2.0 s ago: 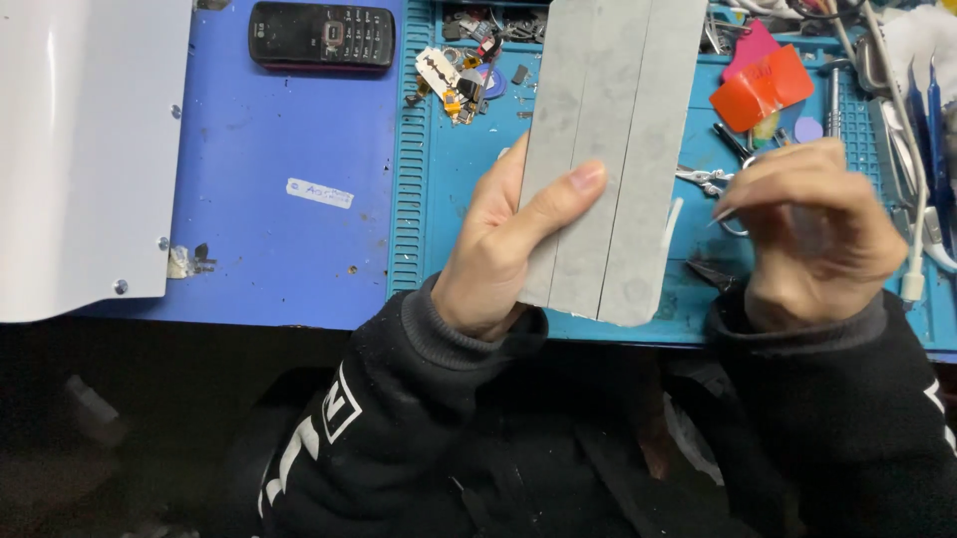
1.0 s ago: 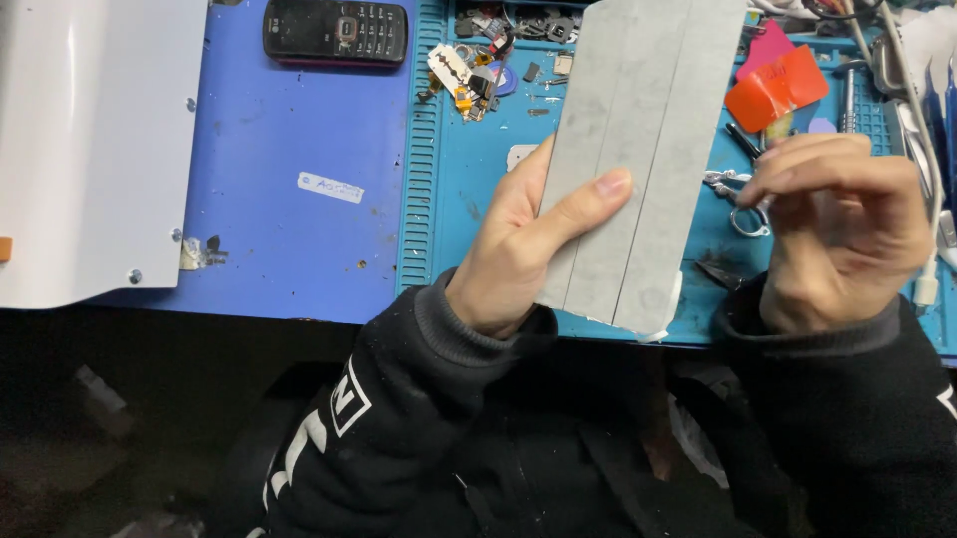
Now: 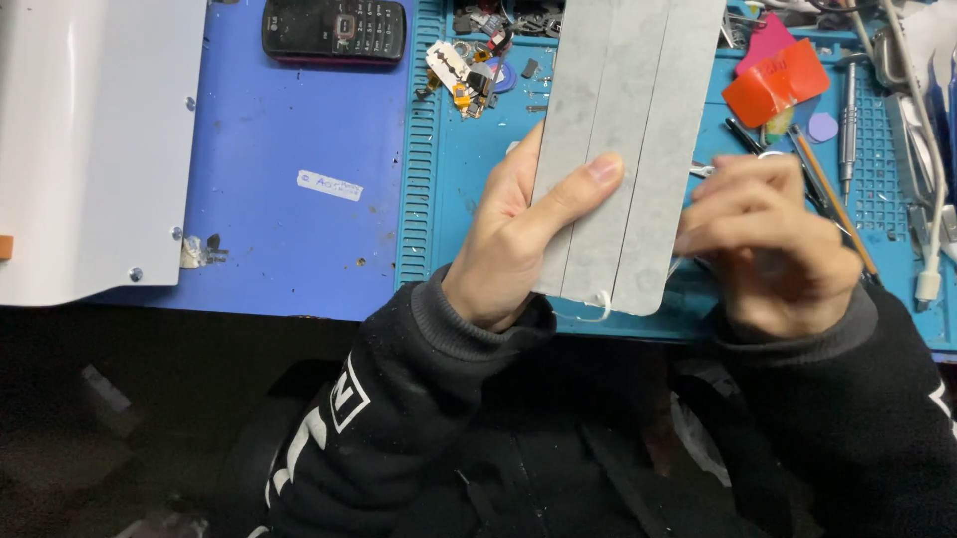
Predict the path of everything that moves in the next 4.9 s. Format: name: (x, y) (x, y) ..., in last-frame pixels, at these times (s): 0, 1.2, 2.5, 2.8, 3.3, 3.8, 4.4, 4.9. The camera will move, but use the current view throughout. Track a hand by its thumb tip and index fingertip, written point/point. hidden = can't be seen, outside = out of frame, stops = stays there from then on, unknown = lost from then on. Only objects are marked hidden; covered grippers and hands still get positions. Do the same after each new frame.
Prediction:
phone display panel with gray taped face and copper back: (625, 131) (579, 105) (570, 232) (551, 224) stops
thin strip of tape: (601, 303) (618, 278) (790, 387) (679, 309) (708, 352) hidden hidden hidden
left hand: (603, 168)/(624, 127) (606, 141)/(596, 83) (543, 232)/(509, 141) (615, 338)/(598, 231) (704, 421)/(718, 386) (685, 435)/(711, 352) (665, 410)/(704, 389) (686, 406)/(698, 379)
right hand: (695, 250)/(690, 249) (652, 299)/(638, 285) (840, 328)/(825, 337) (724, 328)/(722, 300) (746, 379)/(726, 338) (713, 386)/(759, 338) (700, 373)/(754, 302) (720, 385)/(732, 353)

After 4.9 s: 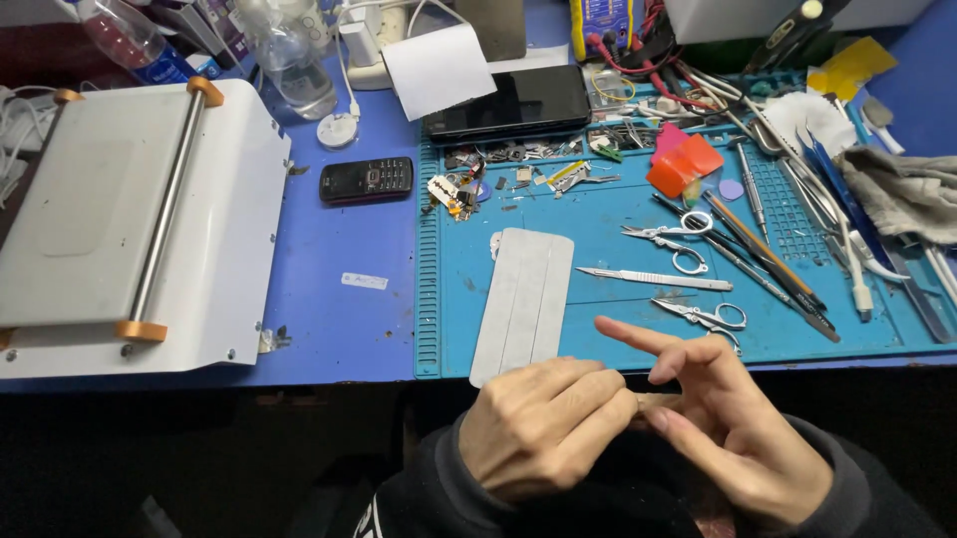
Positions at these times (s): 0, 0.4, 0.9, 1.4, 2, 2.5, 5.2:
thin strip of tape: hidden (620, 355) (616, 365) (613, 375) (642, 360) (667, 346) hidden
left hand: (623, 421)/(623, 396) (580, 370)/(589, 350) (586, 383)/(603, 358) (581, 408)/(598, 380) (590, 386)/(592, 362) (617, 397)/(648, 348) unknown
right hand: (667, 414)/(662, 381) (673, 367)/(653, 319) (626, 368)/(601, 347) (630, 379)/(620, 354) (616, 385)/(593, 354) (642, 377)/(641, 332) outside

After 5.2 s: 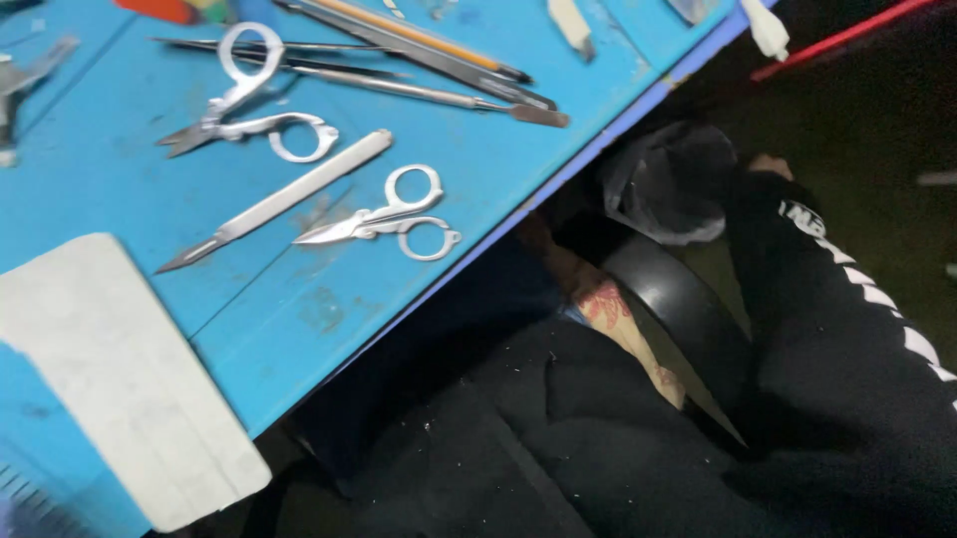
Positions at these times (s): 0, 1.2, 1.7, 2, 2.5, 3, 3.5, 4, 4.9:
phone display panel with gray taped face and copper back: (123, 374) outside (77, 363) (93, 298) (108, 305) (106, 307) (121, 308) (54, 330) (47, 321)
right hand: (751, 164)/(757, 164) (309, 434)/(190, 409) (90, 437)/(76, 385) (61, 375)/(56, 332) (103, 385)/(89, 345) (111, 382)/(94, 344) (129, 384)/(110, 343) outside (55, 384)/(47, 353)

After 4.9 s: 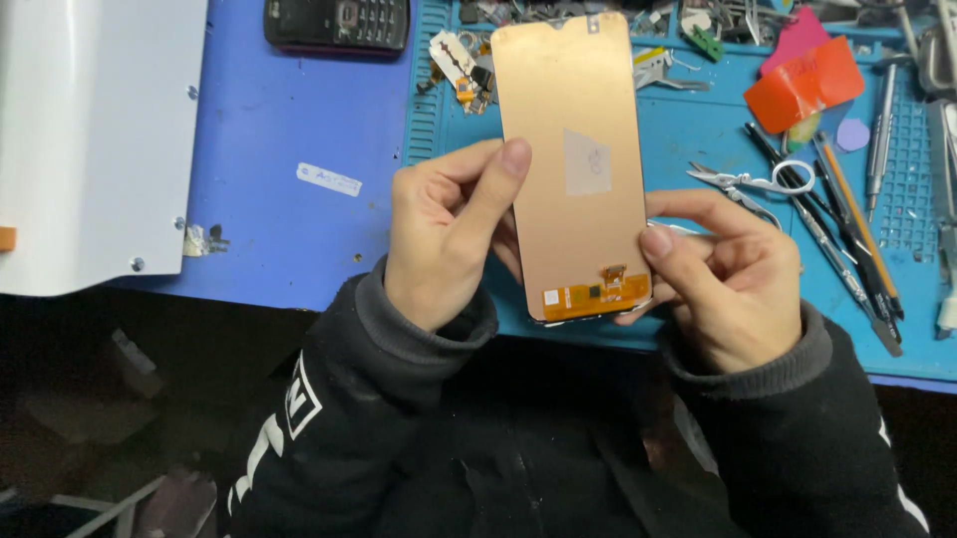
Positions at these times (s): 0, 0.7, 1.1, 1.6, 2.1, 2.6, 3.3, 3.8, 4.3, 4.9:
phone display panel with gray taped face and copper back: (576, 169) (635, 216) (627, 219) (634, 225) (668, 346) (491, 280) (617, 300) (630, 300) (639, 304) (588, 293)
silver scalpel: (880, 371) (880, 371) (880, 371) (880, 371) (880, 371) (880, 371) (831, 242) (826, 238) (808, 245) (808, 245)
small silver folding scissors: (780, 324) (780, 324) (780, 324) (780, 324) (780, 324) (780, 324) (780, 324) (802, 276) (881, 301) (881, 301)
small silver folding scissors: (751, 184) (751, 184) (751, 184) (751, 184) (751, 184) (751, 184) (751, 184) (751, 184) (805, 189) (813, 189)
left hand: (512, 150)/(559, 167) (578, 229)/(584, 220) (576, 220)/(587, 209) (583, 222)/(568, 244) (584, 386)/(617, 382) (477, 381)/(492, 352) (606, 377)/(633, 355) (612, 366)/(657, 348) (630, 379)/(671, 349) (609, 381)/(631, 352)
right hand: (655, 235)/(632, 206) (669, 243)/(666, 215) (669, 242)/(664, 217) (680, 252)/(687, 244) (729, 379)/(730, 341) (755, 299)/(790, 256) (825, 286)/(834, 255) (808, 305)/(809, 271) (845, 247)/(882, 215) (550, 185)/(547, 160)

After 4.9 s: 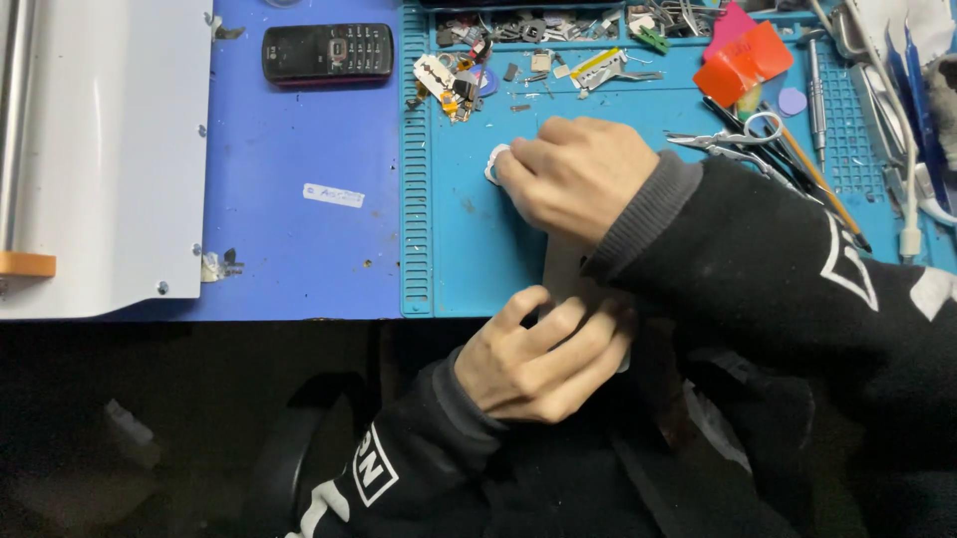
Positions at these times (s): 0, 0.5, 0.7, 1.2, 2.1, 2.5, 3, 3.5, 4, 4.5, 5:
phone display panel with gray taped face and copper back: (568, 269) (586, 284) (593, 290) (625, 273) (620, 237) (616, 260) (608, 262) (605, 266) (602, 268) stops
small white camera lens cover: (498, 164) (509, 167) (511, 149) (744, 200) (758, 211) (705, 227) (681, 262) (633, 267) (632, 234) (634, 204) (625, 197)
left hand: (599, 344)/(613, 315) (601, 386)/(624, 348) (610, 369)/(633, 342) (617, 352)/(656, 335) (607, 313)/(653, 287) (604, 339)/(641, 315) (605, 342)/(635, 323) (595, 348)/(625, 327) (594, 349)/(622, 330) (592, 356)/(625, 335) (593, 360)/(621, 338)
right hand: (523, 185)/(516, 163) (516, 186)/(519, 161) (523, 171)/(506, 137) (792, 199)/(796, 174) (789, 208)/(812, 191) (733, 228)/(741, 207) (718, 282)/(683, 241) (681, 296)/(633, 258) (681, 262)/(634, 230) (681, 268)/(629, 220) (671, 254)/(626, 206)

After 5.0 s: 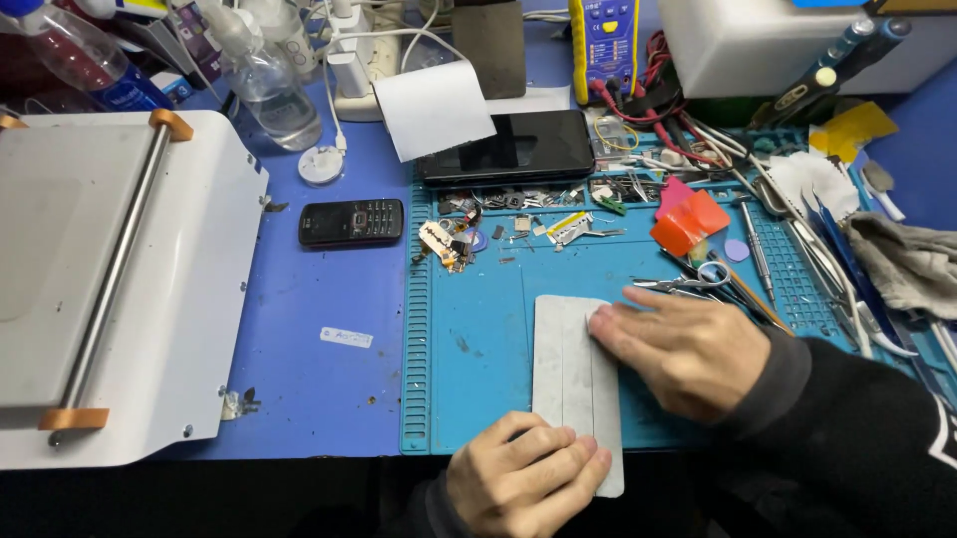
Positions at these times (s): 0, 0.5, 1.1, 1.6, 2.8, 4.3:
small white camera lens cover: (595, 318) (592, 319) (594, 315) (583, 364) (584, 390) (558, 312)
left hand: (577, 477)/(599, 455) (573, 483)/(598, 447) (578, 481)/(599, 449) (572, 462)/(590, 442) (564, 467)/(585, 440) (567, 480)/(567, 474)
right hand: (638, 371)/(593, 330) (630, 364)/(592, 322) (646, 374)/(600, 327) (630, 398)/(589, 361) (631, 400)/(586, 370) (599, 353)/(558, 326)

